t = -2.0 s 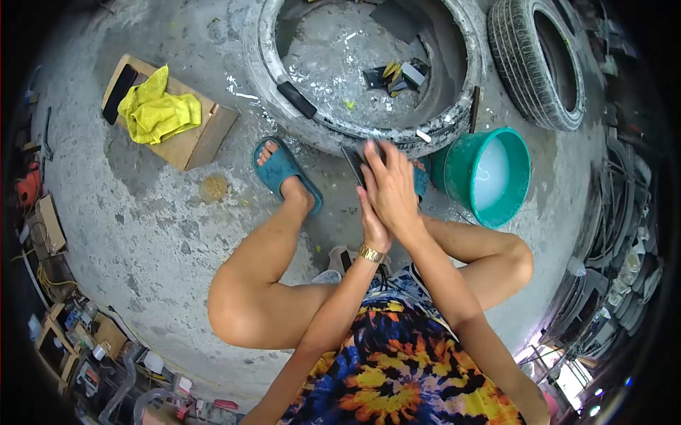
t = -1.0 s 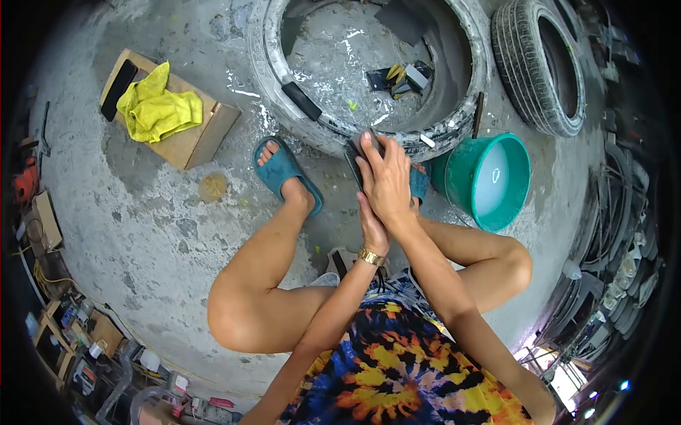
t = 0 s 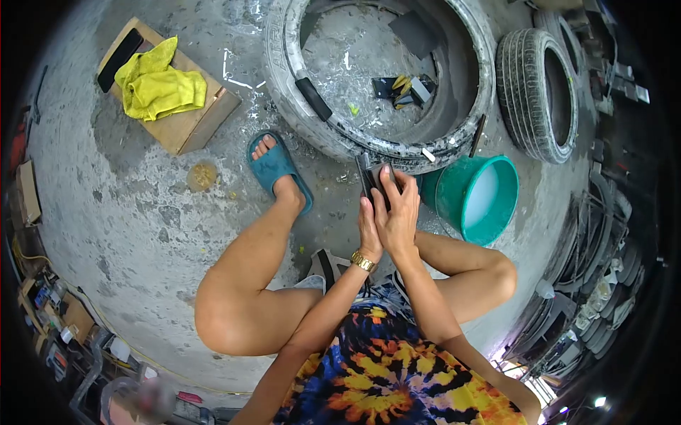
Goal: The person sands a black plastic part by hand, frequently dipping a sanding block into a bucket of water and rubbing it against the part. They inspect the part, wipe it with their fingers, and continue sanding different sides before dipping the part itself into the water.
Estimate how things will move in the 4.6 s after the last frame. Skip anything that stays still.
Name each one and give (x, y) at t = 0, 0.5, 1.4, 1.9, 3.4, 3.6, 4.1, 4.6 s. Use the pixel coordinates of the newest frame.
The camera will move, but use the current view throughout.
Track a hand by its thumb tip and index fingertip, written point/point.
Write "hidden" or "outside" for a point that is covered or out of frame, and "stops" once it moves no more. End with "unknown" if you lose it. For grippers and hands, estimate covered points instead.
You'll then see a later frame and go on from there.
long black plastic part: (367, 186) (367, 186) (366, 185) (353, 196) (365, 188) (368, 185) (367, 187) (361, 181)
sandpaper-wrapped sanding block: (384, 184) (383, 178) (384, 179) (398, 164) (407, 143) (389, 182) (386, 150) (388, 160)
left hand: (360, 196)/(381, 184) (361, 197)/(380, 186) (357, 197)/(378, 187) (336, 184)/(359, 201) (350, 187)/(370, 183) (359, 187)/(367, 170) (362, 186)/(366, 167) (356, 187)/(365, 172)
right hand: (375, 189)/(383, 164) (375, 185)/(383, 161) (375, 190)/(384, 165) (382, 168)/(372, 142) (400, 146)/(408, 121) (380, 181)/(389, 157) (374, 160)/(381, 136) (373, 165)/(381, 139)

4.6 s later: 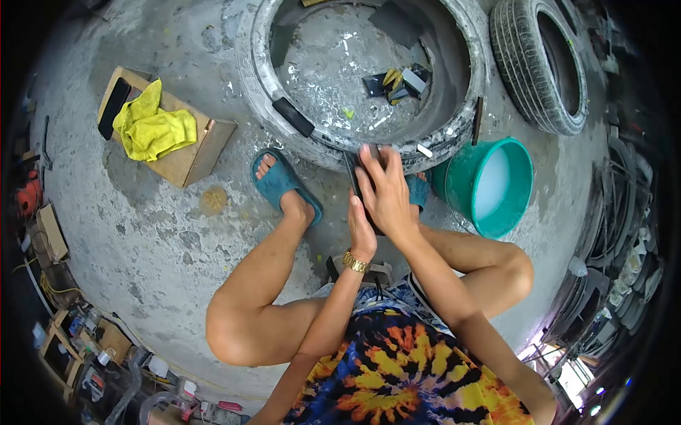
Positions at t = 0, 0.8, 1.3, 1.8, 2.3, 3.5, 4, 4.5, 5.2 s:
long black plastic part: (356, 189) (358, 184) (359, 195) (346, 194) (341, 187) (340, 187) (341, 186) (340, 187) (335, 190)
sandpaper-wrapped sanding block: (376, 167) (379, 186) (370, 130) (388, 180) (382, 186) (378, 188) (378, 184) (381, 175) (429, 206)
left hand: (351, 197)/(361, 179) (354, 195)/(365, 176) (340, 196)/(366, 194) (328, 186)/(350, 203) (323, 177)/(341, 201) (322, 177)/(342, 199) (320, 179)/(342, 199) (322, 178)/(342, 196) (315, 175)/(337, 197)
right hand: (361, 173)/(365, 147) (367, 194)/(372, 168) (365, 140)/(369, 110) (377, 188)/(357, 160) (371, 195)/(355, 170) (369, 196)/(352, 174) (371, 189)/(352, 166) (372, 186)/(354, 159) (390, 221)/(359, 182)

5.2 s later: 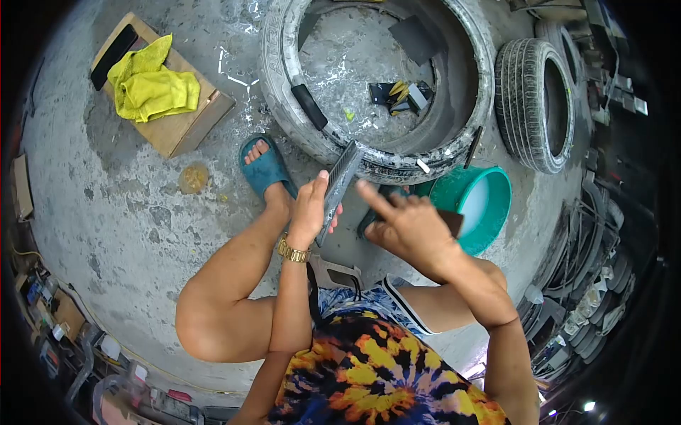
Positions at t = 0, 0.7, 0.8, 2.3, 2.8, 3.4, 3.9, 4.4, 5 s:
long black plastic part: (337, 188) (340, 185) (339, 184) (348, 188) (346, 188) (345, 188) (346, 187) (346, 188) (363, 207)
sandpaper-wrapped sanding block: (429, 218) (410, 206) (407, 208) (393, 202) (394, 187) (391, 202) (391, 204) (390, 201) (377, 173)
left hand: (320, 169)/(337, 196) (326, 175)/(331, 200) (324, 176)/(331, 200) (333, 171)/(342, 195) (332, 174)/(341, 193) (333, 173)/(341, 192) (333, 174)/(341, 192) (332, 175)/(340, 193) (355, 200)/(358, 179)
right hand: (387, 227)/(367, 184) (392, 209)/(389, 167) (391, 214)/(390, 177) (365, 198)/(363, 179) (371, 184)/(368, 166) (366, 196)/(364, 179) (362, 202)/(362, 184) (366, 198)/(366, 179) (363, 170)/(375, 148)

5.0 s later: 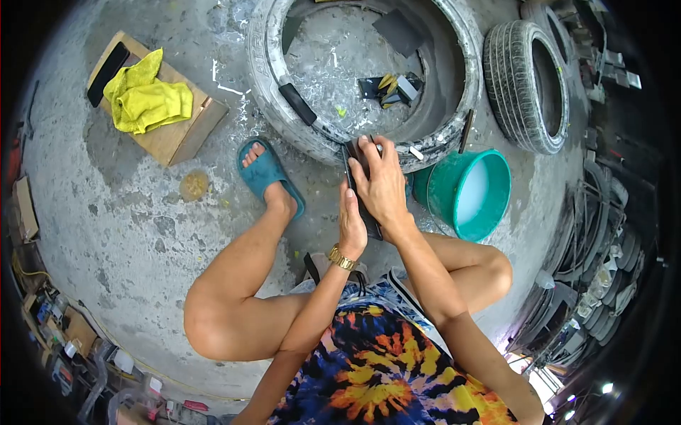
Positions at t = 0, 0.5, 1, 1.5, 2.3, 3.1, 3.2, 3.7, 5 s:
long black plastic part: (359, 198) (354, 179) (351, 184) (359, 197) (343, 193) stops
sandpaper-wrapped sanding block: (369, 163) (376, 188) (372, 165) (365, 146) (387, 196) (383, 212) (390, 166) (389, 191) (391, 185)
left hand: (349, 191)/(352, 171) (349, 188)/(356, 171) (350, 189)/(356, 172) (349, 191)/(354, 178) (328, 172)/(345, 190) (328, 172)/(343, 189) (330, 173)/(346, 191) (326, 171)/(340, 188) (325, 173)/(341, 191)
right hand: (355, 160)/(364, 138) (365, 196)/(370, 171) (361, 171)/(366, 146) (355, 150)/(361, 126) (366, 200)/(349, 177) (366, 201)/(352, 180) (368, 165)/(359, 143) (365, 193)/(350, 173) (367, 190)/(355, 167)

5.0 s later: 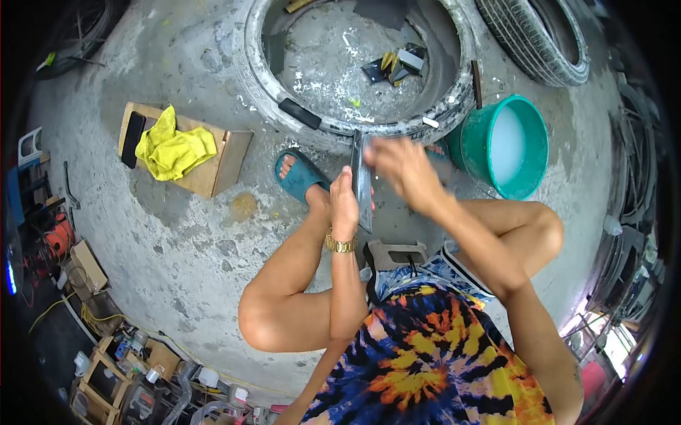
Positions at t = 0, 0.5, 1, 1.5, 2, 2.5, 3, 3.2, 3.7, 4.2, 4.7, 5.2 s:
long black plastic part: (362, 181) (362, 179) (478, 189) (509, 167) (525, 155) (492, 220) (470, 246) (465, 248) (410, 222) (373, 180) (376, 166) (381, 177)
sandpaper-wrapped sanding block: (408, 161) (407, 134) (598, 178) (619, 207) (623, 215) (519, 238) (545, 229) (550, 231) (506, 201) (403, 179) (395, 172) (382, 148)
left hand: (344, 167)/(365, 179) (345, 165)/(364, 180) (485, 216)/(481, 184) (485, 142)/(481, 131) (530, 141)/(522, 158) (504, 197)/(495, 209) (464, 247)/(467, 244) (457, 252)/(463, 247) (390, 219)/(415, 220) (358, 185)/(363, 168) (367, 174)/(371, 154) (370, 176)/(376, 157)
right hand: (387, 172)/(366, 154) (381, 136)/(369, 118) (624, 171)/(622, 136) (630, 214)/(631, 198) (631, 213)/(633, 194) (497, 231)/(501, 230) (525, 221)/(511, 236) (531, 218)/(520, 233) (490, 204)/(498, 180) (393, 180)/(397, 156) (385, 182)/(385, 155) (375, 156)/(373, 132)

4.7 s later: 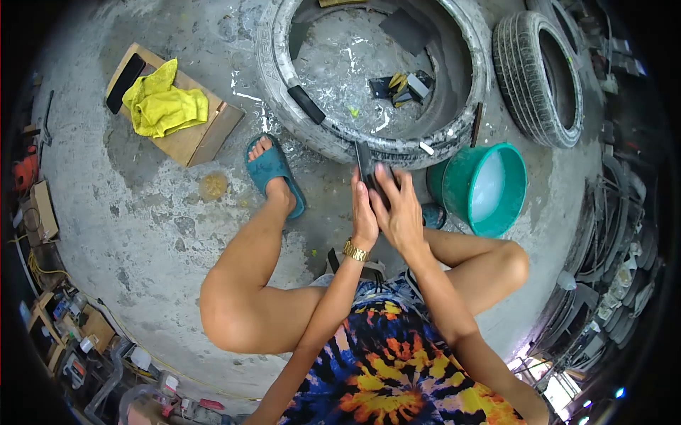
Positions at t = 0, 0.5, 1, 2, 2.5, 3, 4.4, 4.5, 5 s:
long black plastic part: (367, 176) (369, 189) (368, 174) (369, 183) (367, 179) (363, 187) (354, 184) stops
sandpaper-wrapped sanding block: (386, 186) (380, 160) (385, 171) (380, 155) (384, 166) (393, 138) (393, 210) (397, 181) (398, 219)
left hand: (358, 182)/(363, 164) (360, 185)/(367, 168) (361, 182)/(365, 164) (360, 183)/(368, 167) (360, 182)/(366, 167) (345, 178)/(367, 193) (339, 164)/(359, 183) (343, 169)/(361, 188) (337, 167)/(351, 179)
right hand: (374, 193)/(381, 167) (371, 166)/(375, 143) (373, 174)/(377, 150) (370, 159)/(375, 134) (371, 169)/(378, 144) (384, 145)/(387, 118) (373, 210)/(363, 186) (378, 180)/(372, 154) (372, 216)/(370, 190)

